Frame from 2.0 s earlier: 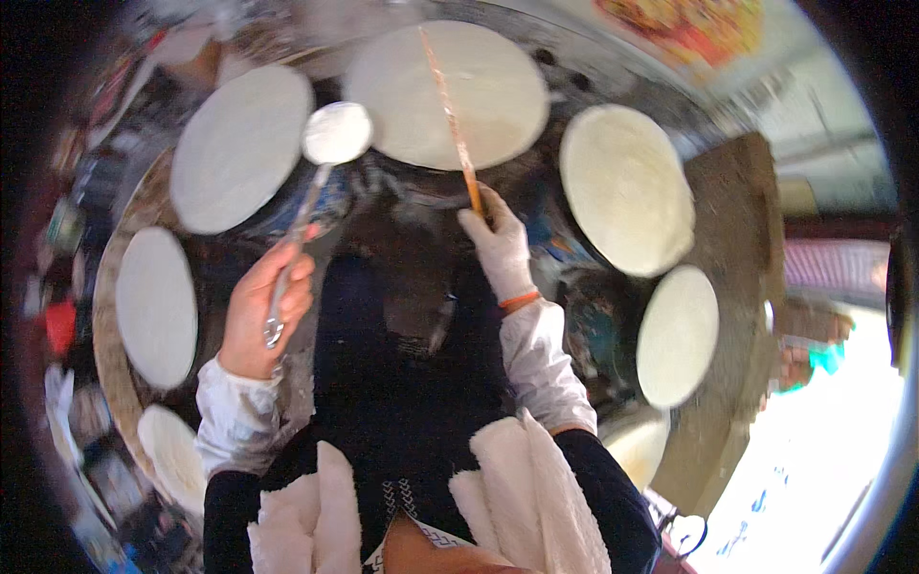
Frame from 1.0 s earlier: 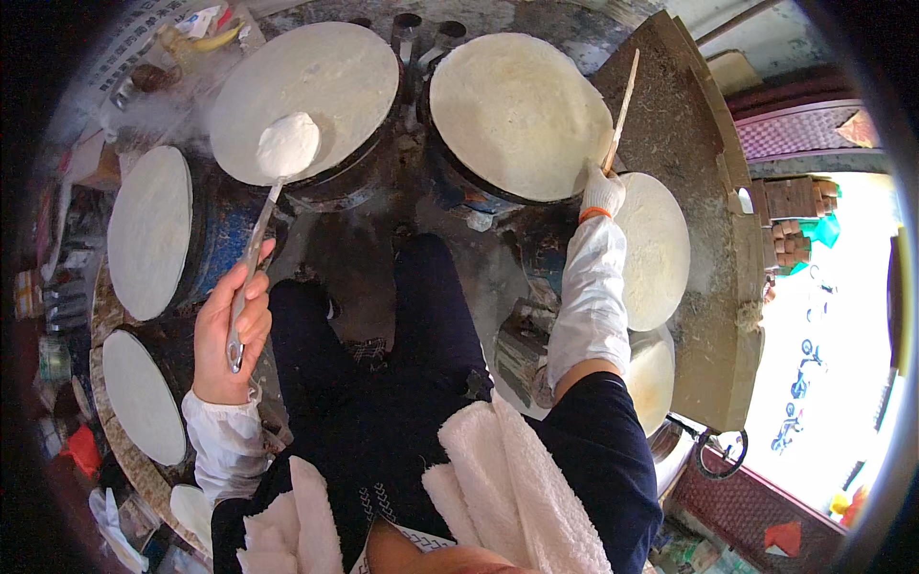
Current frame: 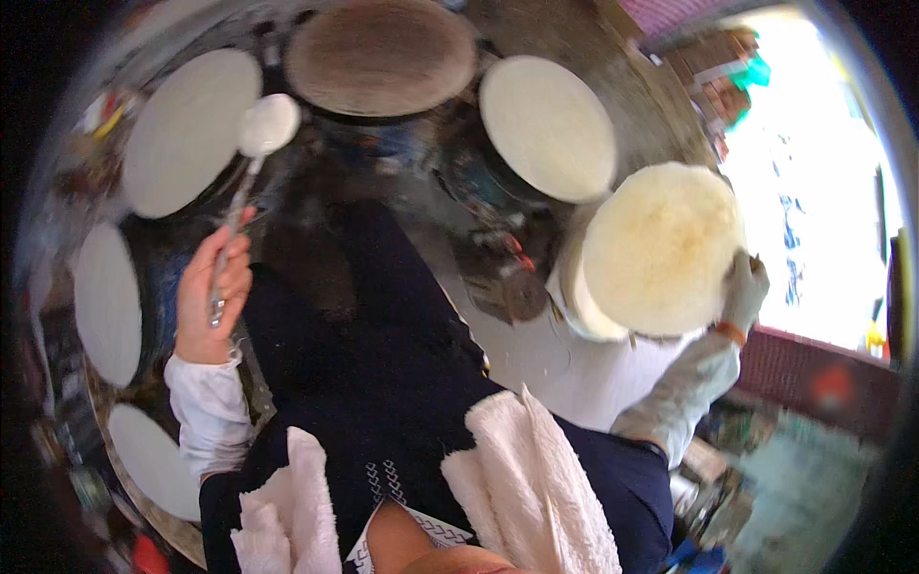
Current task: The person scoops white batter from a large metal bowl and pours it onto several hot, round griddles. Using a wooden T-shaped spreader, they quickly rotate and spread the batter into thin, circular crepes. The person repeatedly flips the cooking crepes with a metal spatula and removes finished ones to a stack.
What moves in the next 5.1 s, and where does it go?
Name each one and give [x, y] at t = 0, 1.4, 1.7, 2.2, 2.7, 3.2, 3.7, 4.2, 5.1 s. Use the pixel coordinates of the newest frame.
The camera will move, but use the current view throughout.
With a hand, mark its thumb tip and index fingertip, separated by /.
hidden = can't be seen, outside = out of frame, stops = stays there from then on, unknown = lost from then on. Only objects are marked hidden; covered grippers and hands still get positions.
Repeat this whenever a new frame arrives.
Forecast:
metal ladle: [243, 194] [340, 128] [433, 44] outside [345, 10] [254, 60] [243, 249] stops
wooden spreader stick: hidden [557, 172] [490, 102] [449, 76] [414, 28] [456, 66] [443, 44] [400, 32] [377, 28]
thin round crepe: [662, 248] [613, 262] stops
left hand: [223, 231]/[249, 213] [325, 144]/[349, 141] [428, 62]/[426, 68] [369, 37]/[364, 7] [330, 58]/[335, 62] [272, 107]/[263, 130] [272, 299]/[279, 308] [279, 296]/[285, 296] [280, 299]/[285, 301]
right hand: [737, 249]/[733, 262] [543, 229]/[558, 205] [495, 162]/[499, 136] [440, 120]/[447, 106] [405, 65]/[408, 57] [446, 123]/[462, 105] [443, 85]/[451, 73] [417, 68]/[421, 55] [409, 49]/[405, 39]

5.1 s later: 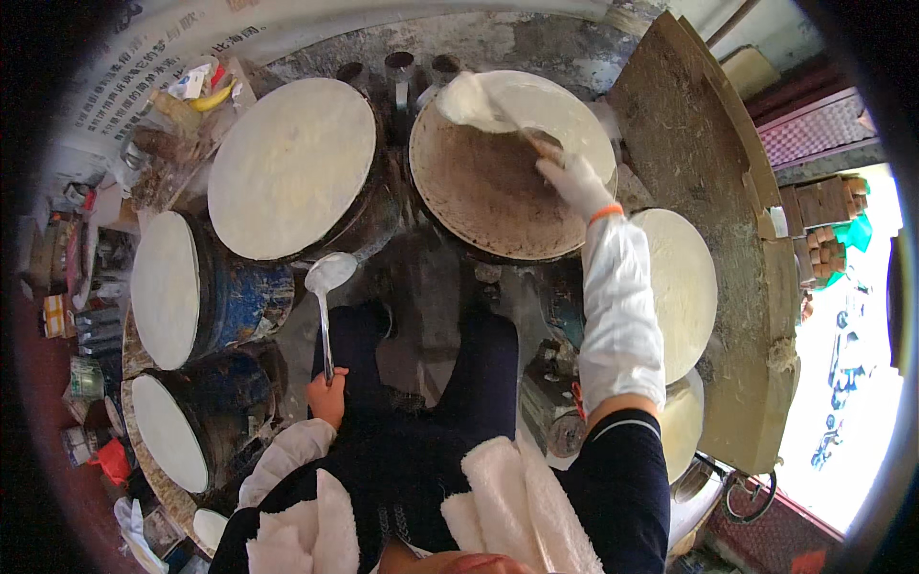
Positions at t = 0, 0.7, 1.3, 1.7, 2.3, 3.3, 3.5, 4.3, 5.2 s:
metal ladle: [323, 313] [321, 317] [324, 313] [316, 321] [319, 318] [347, 307] stops
wooden spreader stick: [517, 126] [480, 186] [441, 196] [439, 213] [503, 244] [566, 261] [509, 275] [617, 188] [542, 180]
right hand: [546, 168]/[544, 150] [544, 237]/[542, 212] [445, 252]/[452, 230] [411, 274]/[420, 255] [469, 293]/[460, 289] [560, 338]/[568, 314] [528, 354]/[532, 333] [595, 241]/[606, 225] [531, 246]/[550, 216]

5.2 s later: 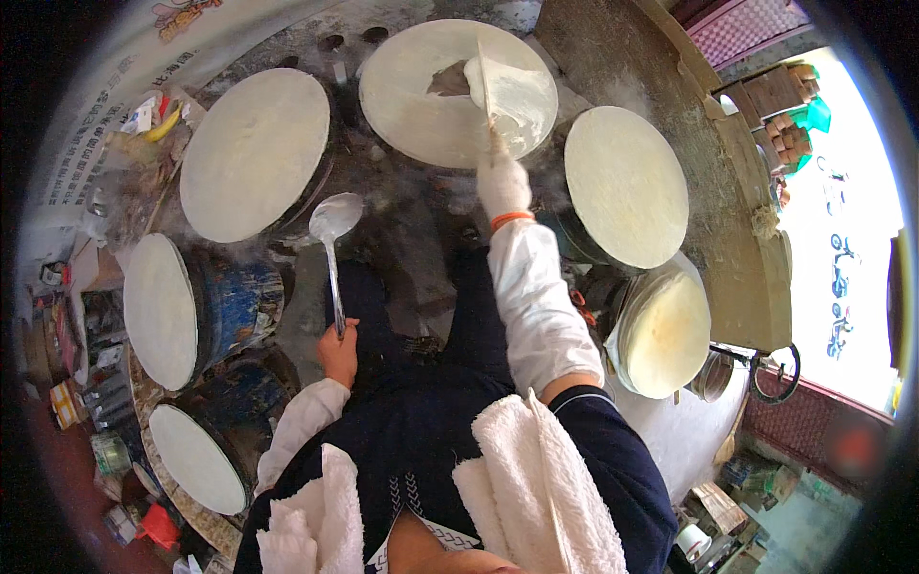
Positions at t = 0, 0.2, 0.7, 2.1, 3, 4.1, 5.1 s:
metal ladle: [332, 261] [318, 246] [337, 208] [360, 120] [283, 484] outside outside
wooden spreader stick: [487, 98] [536, 100] [499, 139] [414, 140] [264, 444] outside outside
left hand: [350, 325]/[354, 325] [340, 321]/[348, 325] [326, 270]/[343, 250] [351, 128]/[378, 123] [285, 497]/[297, 469] outside outside
right hand: [493, 157]/[503, 127] [518, 154]/[529, 129] [497, 209]/[508, 184] [459, 179]/[465, 155] [330, 447]/[327, 444] [185, 208]/[214, 198] [199, 406]/[217, 387]

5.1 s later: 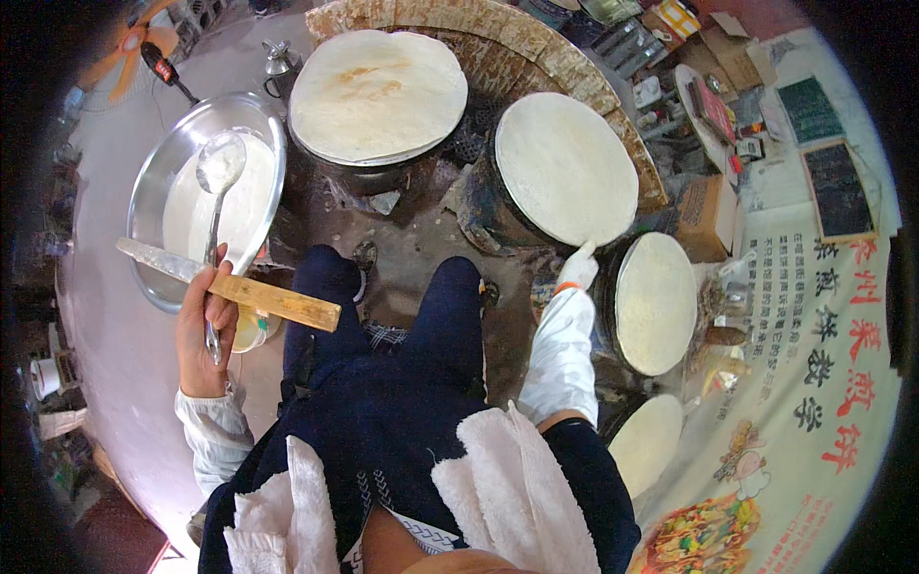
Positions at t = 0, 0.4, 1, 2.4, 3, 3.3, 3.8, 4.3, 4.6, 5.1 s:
metal ladle: [214, 230] [208, 222] [208, 227] [350, 376] [366, 373] [410, 369] [461, 303] [257, 271] [199, 281] [202, 258]
wooden spreader stick: [230, 286] [224, 279] [223, 271] [297, 349] [305, 347] [373, 368] [435, 314] [268, 309] [219, 317] [218, 288]
thin crepe with brown spots: [378, 95] [378, 95] [377, 91] [218, 553] [217, 513] [246, 535] hidden hidden hidden hidden
left hand: [211, 264]/[228, 245] [199, 263]/[216, 245] [205, 258]/[222, 244] [284, 329]/[326, 346] [314, 343]/[354, 344] [350, 384]/[388, 380] [456, 362]/[458, 330] [281, 306]/[281, 288] [213, 304]/[217, 292] [206, 276]/[216, 267]
right hand: [594, 242]/[577, 258] [443, 167]/[442, 166] [380, 147]/[377, 137] [181, 514]/[185, 515] [194, 488]/[197, 482] [275, 484]/[274, 473] [486, 411]/[498, 380] [398, 266]/[401, 244] [395, 224]/[395, 203] [401, 222]/[407, 198]

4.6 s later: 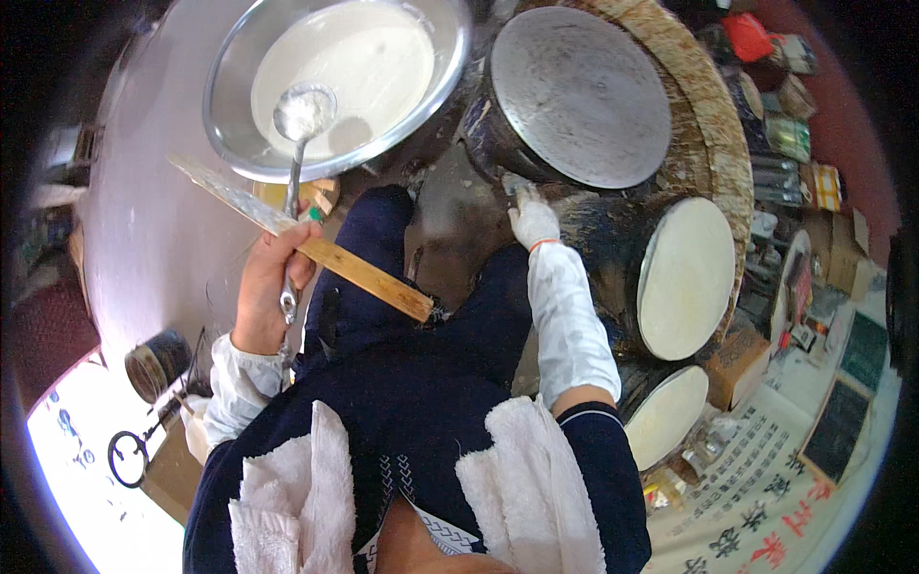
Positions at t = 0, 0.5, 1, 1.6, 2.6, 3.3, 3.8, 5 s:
metal ladle: [294, 179] [308, 147] [314, 145] [288, 164] [328, 140] [360, 146] [207, 32] [625, 110]
wooden spreader stick: [302, 238] [313, 197] [321, 194] [369, 157] [428, 113] [359, 149] outside [630, 183]
left hand: [303, 222]/[310, 203] [306, 176]/[319, 166] [317, 176]/[326, 163] [296, 181]/[308, 177] [309, 144]/[312, 160] [356, 154]/[369, 160] [194, 59]/[239, 40] [612, 133]/[607, 117]
right hand: [514, 211]/[524, 190] [517, 209]/[533, 190] [511, 208]/[529, 189] [384, 209]/[385, 176] [439, 124]/[426, 113] [354, 152]/[352, 148] [351, 109]/[372, 34] [615, 223]/[621, 205]

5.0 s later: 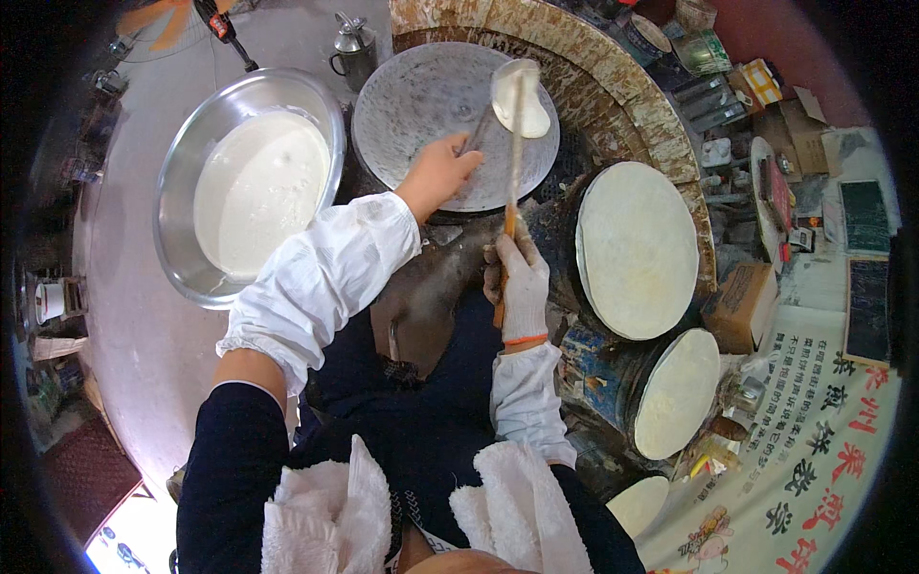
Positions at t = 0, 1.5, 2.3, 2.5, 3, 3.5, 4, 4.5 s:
metal ladle: [481, 126] [301, 263] [292, 269] stops
wooden spreader stick: [513, 194] [490, 118] [525, 110] [485, 95] [492, 85] [465, 82] [499, 115] [391, 163]
left hand: [474, 155]/[470, 141] [323, 323]/[326, 321] stops
right hand: [511, 240]/[517, 218] [473, 158]/[487, 148] [515, 155]/[525, 142] [504, 146]/[506, 150] [515, 119]/[521, 114] [489, 109]/[495, 100] [517, 178]/[516, 170] [388, 198]/[392, 194]

